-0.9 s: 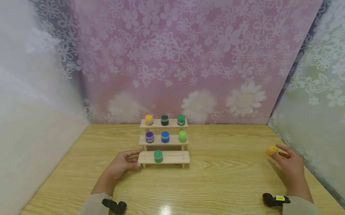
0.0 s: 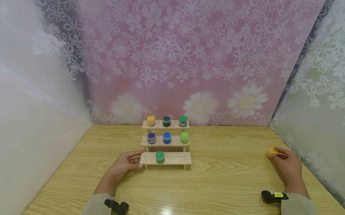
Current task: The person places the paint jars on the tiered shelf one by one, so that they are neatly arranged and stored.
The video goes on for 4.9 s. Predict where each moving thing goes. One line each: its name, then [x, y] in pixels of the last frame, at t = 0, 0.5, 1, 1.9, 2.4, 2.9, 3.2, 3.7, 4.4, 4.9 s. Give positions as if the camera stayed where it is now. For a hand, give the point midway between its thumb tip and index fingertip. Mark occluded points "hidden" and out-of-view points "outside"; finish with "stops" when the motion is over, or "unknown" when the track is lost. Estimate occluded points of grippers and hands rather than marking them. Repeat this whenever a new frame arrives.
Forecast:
yellow paint jar: [272, 153] [265, 150] [260, 145] [247, 141] [241, 141] [232, 143] [225, 144] [214, 146] [204, 150] [193, 153]
right hand: [275, 151] [268, 147] [264, 143] [251, 139] [244, 139] [235, 141] [228, 143] [218, 145] [207, 150] [197, 153]

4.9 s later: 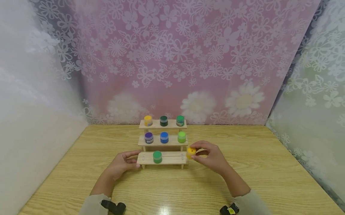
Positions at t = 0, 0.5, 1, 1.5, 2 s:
yellow paint jar: [191, 153] [185, 153] [177, 155] stops
right hand: [194, 152] [188, 151] [179, 153] stops

